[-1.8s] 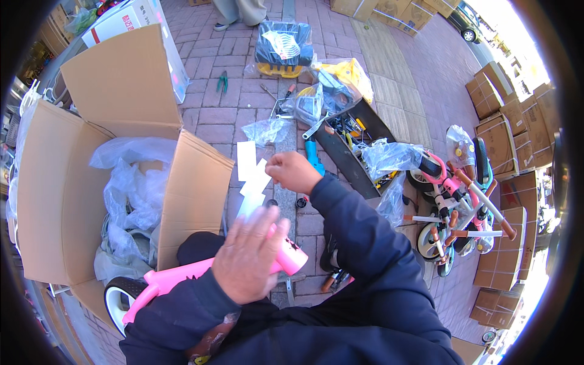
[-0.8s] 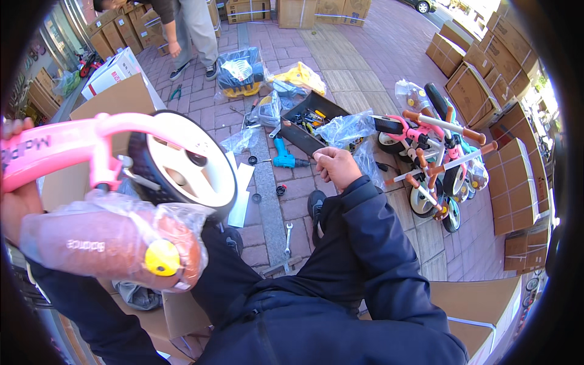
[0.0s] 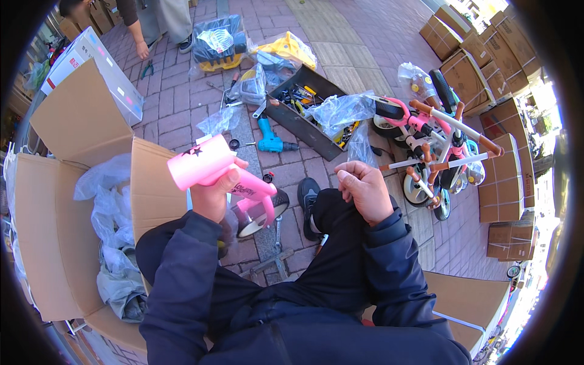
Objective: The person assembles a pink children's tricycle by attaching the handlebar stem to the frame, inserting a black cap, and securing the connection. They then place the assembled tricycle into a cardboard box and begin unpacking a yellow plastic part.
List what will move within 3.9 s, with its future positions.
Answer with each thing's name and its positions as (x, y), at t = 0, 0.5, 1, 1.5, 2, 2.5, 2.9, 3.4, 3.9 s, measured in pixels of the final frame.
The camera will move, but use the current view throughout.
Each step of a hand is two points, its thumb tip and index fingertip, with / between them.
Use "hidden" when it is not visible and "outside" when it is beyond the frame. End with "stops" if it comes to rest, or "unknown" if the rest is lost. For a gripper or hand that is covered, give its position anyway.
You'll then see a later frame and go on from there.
pink bike frame with brown seat and rear wheel: (235, 182) (233, 221) (200, 246) (188, 251) (210, 262) (240, 241) (246, 243) (234, 268) (234, 268)
pink front fork with wheel: hidden hidden (360, 226) (359, 230) (388, 228) (338, 144) (268, 198) (265, 238) (255, 231)
left hand: (238, 171)/(232, 156) (230, 229)/(246, 196) (200, 212)/(224, 213) (181, 186)/(208, 195) (213, 249)/(232, 245) (269, 284)/(267, 283) (270, 272)/(265, 259) (267, 249)/(259, 242) (242, 221)/(244, 222)
right hand: (340, 172)/(335, 173) (398, 159)/(390, 159) (347, 244)/(351, 246) (344, 248)/(346, 247) (390, 230)/(394, 228) (350, 152)/(353, 147) (272, 198)/(275, 189) (266, 242)/(265, 230) (256, 218)/(256, 207)

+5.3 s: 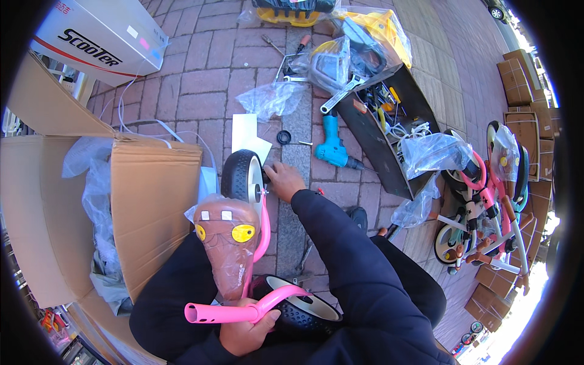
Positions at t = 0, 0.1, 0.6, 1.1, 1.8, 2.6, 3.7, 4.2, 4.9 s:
pink front fork with wheel: (283, 299) (281, 298) (280, 297) (283, 315) (280, 312) (299, 342) (311, 317) (308, 325) (308, 327)
black plastic ring cap: (266, 173) (266, 173) (266, 173) (266, 173) (274, 195) (310, 281) (305, 288) (298, 273) (302, 268)
left hand: (279, 314)/(269, 315) (279, 314)/(267, 317) (275, 309)/(272, 302) (280, 310)/(281, 300) (284, 313)/(279, 304) (307, 312)/(307, 296) (310, 294)/(304, 284) (307, 297)/(313, 284) (309, 295)/(311, 284)
right hand: (272, 183)/(270, 174) (266, 184)/(263, 172) (287, 142)/(286, 138) (300, 183)/(299, 181) (273, 201)/(277, 191) (295, 353)/(283, 320) (313, 344)/(307, 333) (327, 294)/(325, 238) (298, 357)/(286, 323)

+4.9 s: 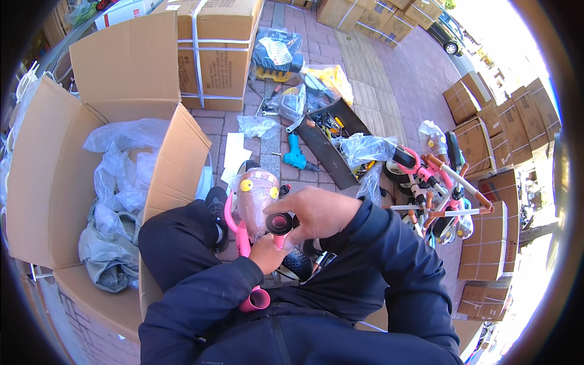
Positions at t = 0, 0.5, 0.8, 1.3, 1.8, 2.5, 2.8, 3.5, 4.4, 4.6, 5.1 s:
pink bike frame with brown seat and rear wheel: (243, 233) (243, 233) (243, 233) (244, 240) (248, 174) (245, 176) (244, 179) (255, 182) (256, 182) stops
pink front fork with wheel: (290, 255) (284, 248) (290, 254) (295, 251) (290, 237) (270, 243) (269, 246) (275, 254) stops
black plastic ring cap: (279, 224) (280, 241) (285, 245) (290, 250) (281, 232) hidden hidden hidden hidden hidden hidden
black plastic ring cap: hidden hidden hidden hidden hidden hidden hidden (287, 216) (276, 221) stops
left hand: (287, 248)/(288, 241) (289, 248)/(291, 234) (291, 257)/(285, 238) (262, 272)/(240, 252) (253, 191)/(263, 194) (256, 196)/(255, 194) (256, 197)/(255, 194) (270, 203)/(267, 198) (273, 203)/(271, 200) (274, 203)/(271, 200) (277, 204)/(275, 202)
right hand: (286, 243)/(273, 212) (278, 252)/(282, 237) (294, 255)/(284, 236) (296, 246)/(295, 244) (291, 235)/(294, 230) (267, 235)/(271, 232) (267, 234)/(268, 233) (281, 203)/(278, 207) (275, 233)/(276, 212) (277, 233)/(279, 216) (275, 231)/(288, 225)

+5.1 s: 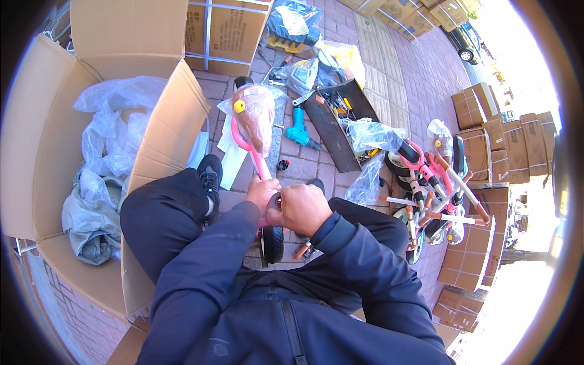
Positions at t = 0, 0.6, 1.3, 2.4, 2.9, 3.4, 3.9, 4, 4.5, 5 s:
pink bike frame with brown seat and rear wheel: (257, 157) (256, 159) (258, 159) (259, 164) (248, 151) (249, 162) (254, 163) (258, 166) (248, 144) (255, 140)
pink front fork with wheel: (271, 239) (271, 239) (271, 239) (271, 239) (271, 239) (271, 239) (280, 245) (283, 244) (286, 205) (291, 200)
black plastic ring cap: (276, 203) (278, 207) (281, 212) (276, 208) (266, 194) (269, 206) (265, 208) hidden hidden hidden
white handlebar with brown grips: (303, 249) (303, 249) (303, 249) (303, 249) (303, 249) (303, 249) (303, 249) (303, 249) (303, 249) (328, 220)
left hand: (275, 180)/(273, 178) (276, 184)/(270, 178) (275, 183)/(272, 179) (272, 191)/(277, 196) (257, 176)/(263, 179) (263, 191)/(271, 199) (264, 215)/(266, 197) (268, 217)/(271, 200) (236, 187)/(236, 173) (250, 190)/(248, 174)
right hand: (273, 210)/(287, 206) (266, 207)/(271, 204) (273, 225)/(282, 199) (282, 201)/(271, 207) (272, 178)/(260, 185) (269, 193)/(265, 198) (267, 187)/(267, 195) (270, 189)/(275, 192) (355, 214)/(354, 219) (333, 239)/(331, 242)

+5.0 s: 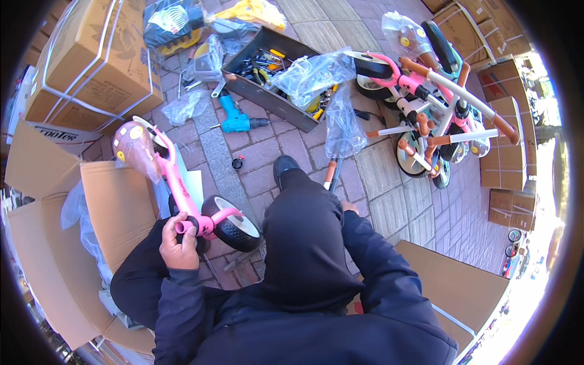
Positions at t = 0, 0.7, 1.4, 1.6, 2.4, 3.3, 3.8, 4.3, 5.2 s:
pink bike frame with brown seat and rear wheel: (172, 178) (164, 192) (165, 197) (163, 208) (119, 218) (119, 218) (119, 218) (119, 218) (156, 208)
pink front fork with wheel: (229, 222) (213, 233) (212, 234) (213, 247) (212, 258) stops
black clamp collar with red knob: (237, 162) (237, 162) (237, 161) (222, 164) (174, 178) (179, 184) (179, 184) (180, 185) (193, 173)
white handlebar with brown grips: (328, 182) (304, 142) (281, 139) stops
left hand: (191, 228)/(181, 216) (211, 242)/(201, 232) (211, 249)/(209, 243) (204, 257)/(199, 251) (180, 200)/(166, 165) (180, 201)/(167, 169) (179, 199)/(166, 168) (178, 199)/(167, 171) (202, 245)/(186, 230)
right hand: (335, 206)/(336, 209) (307, 129)/(310, 128) (240, 168)/(241, 158) (224, 177)/(226, 162) (193, 192)/(195, 188) (192, 190)/(183, 176) (194, 186)/(183, 177) (193, 197)/(180, 181) (204, 166)/(202, 172)

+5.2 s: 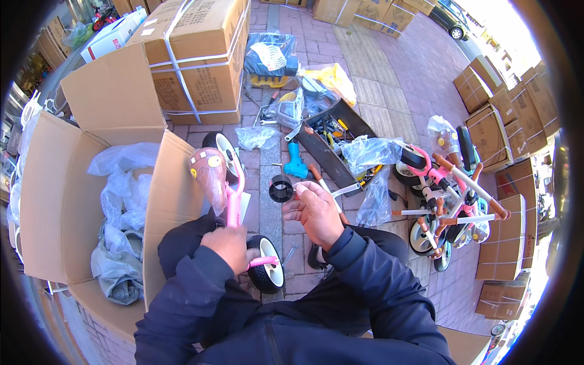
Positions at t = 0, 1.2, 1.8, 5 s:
pink bike frame with brown seat and rear wheel: (233, 203) (249, 204) (248, 206) (238, 212)
pink front fork with wheel: (265, 263) (276, 278) stops
black clamp collar with red knob: (281, 189) (287, 232) (289, 240) hidden
white handlebar with brown grips: (332, 194) (332, 194) (332, 194) (279, 232)
left hand: (256, 250)/(242, 233) (287, 244)/(281, 231) (290, 249)/(286, 228) (283, 244)/(286, 232)
right hand: (300, 187)/(291, 191) (291, 250)/(296, 235) (282, 249)/(289, 233) (277, 241)/(275, 230)

